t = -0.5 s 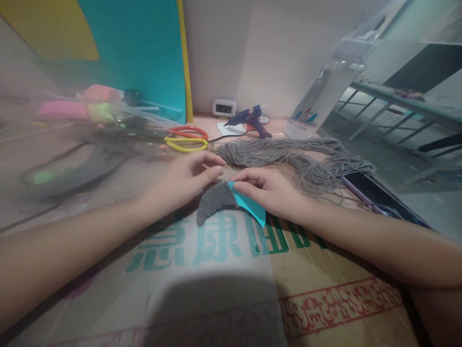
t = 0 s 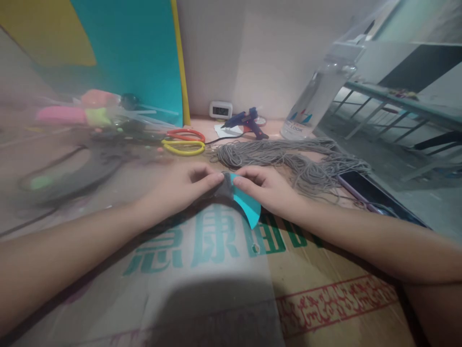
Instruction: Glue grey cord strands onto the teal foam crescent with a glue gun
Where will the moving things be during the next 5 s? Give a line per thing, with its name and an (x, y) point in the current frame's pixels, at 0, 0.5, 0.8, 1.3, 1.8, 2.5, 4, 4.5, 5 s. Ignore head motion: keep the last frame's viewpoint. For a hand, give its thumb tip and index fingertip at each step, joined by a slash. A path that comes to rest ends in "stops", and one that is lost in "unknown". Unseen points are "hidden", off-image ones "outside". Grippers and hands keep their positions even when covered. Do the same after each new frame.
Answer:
teal foam crescent partly wrapped in grey cord: (230, 191) (232, 194) (232, 187) (229, 181) (229, 182) (229, 176) (238, 181) (237, 191) (238, 187)
left hand: (225, 176)/(213, 191) (227, 180)/(214, 195) (227, 179)/(220, 180) (222, 172)/(213, 179) (222, 173)/(211, 185) (224, 173)/(216, 179) (221, 180)/(234, 177) (216, 200)/(240, 184) (224, 199)/(235, 180)
right hand: (233, 181)/(230, 187) (232, 186)/(233, 192) (234, 179)/(235, 188) (229, 191)/(235, 197) (238, 173)/(240, 187) (242, 165)/(237, 166) (238, 176)/(228, 173) (252, 174)/(243, 178) (288, 208)/(268, 202)

